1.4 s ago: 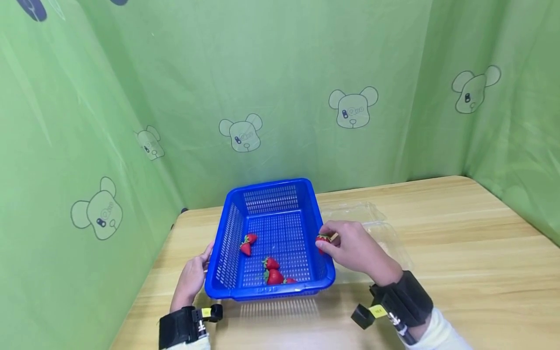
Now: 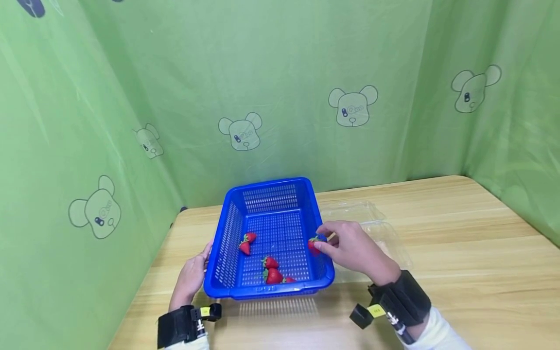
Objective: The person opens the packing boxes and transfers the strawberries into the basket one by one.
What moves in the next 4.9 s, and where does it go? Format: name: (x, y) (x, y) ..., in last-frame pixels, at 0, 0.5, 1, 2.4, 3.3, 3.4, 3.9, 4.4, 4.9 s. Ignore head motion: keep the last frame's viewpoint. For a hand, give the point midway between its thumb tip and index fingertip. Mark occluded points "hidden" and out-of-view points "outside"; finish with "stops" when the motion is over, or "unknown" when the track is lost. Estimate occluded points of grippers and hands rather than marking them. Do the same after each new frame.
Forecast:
red strawberry with green top: (314, 245) (288, 272) stops
red strawberry with green top: hidden hidden (347, 251) (348, 246) (347, 247) (347, 247) (347, 244) stops
right hand: (329, 239) (332, 235) (346, 231) (351, 248) (354, 250) (354, 250) (353, 246) stops

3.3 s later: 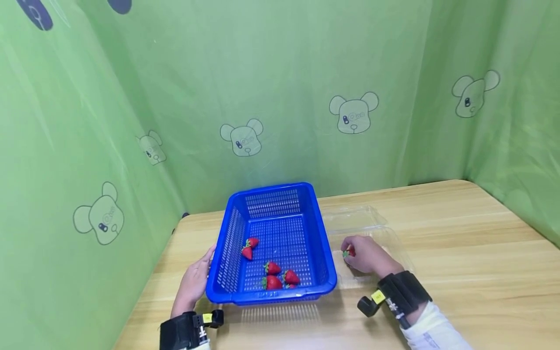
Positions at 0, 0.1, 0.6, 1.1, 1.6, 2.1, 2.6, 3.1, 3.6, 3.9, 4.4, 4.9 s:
red strawberry with green top: (349, 252) (349, 252) (349, 248) (348, 247) (349, 244) (348, 243) (348, 241) (347, 240) (347, 239) (347, 238) (345, 237) (343, 236)
right hand: (356, 254) (356, 254) (355, 251) (354, 249) (353, 247) (353, 245) (353, 242) (353, 241) (352, 239) (353, 238) (351, 237) (348, 236)

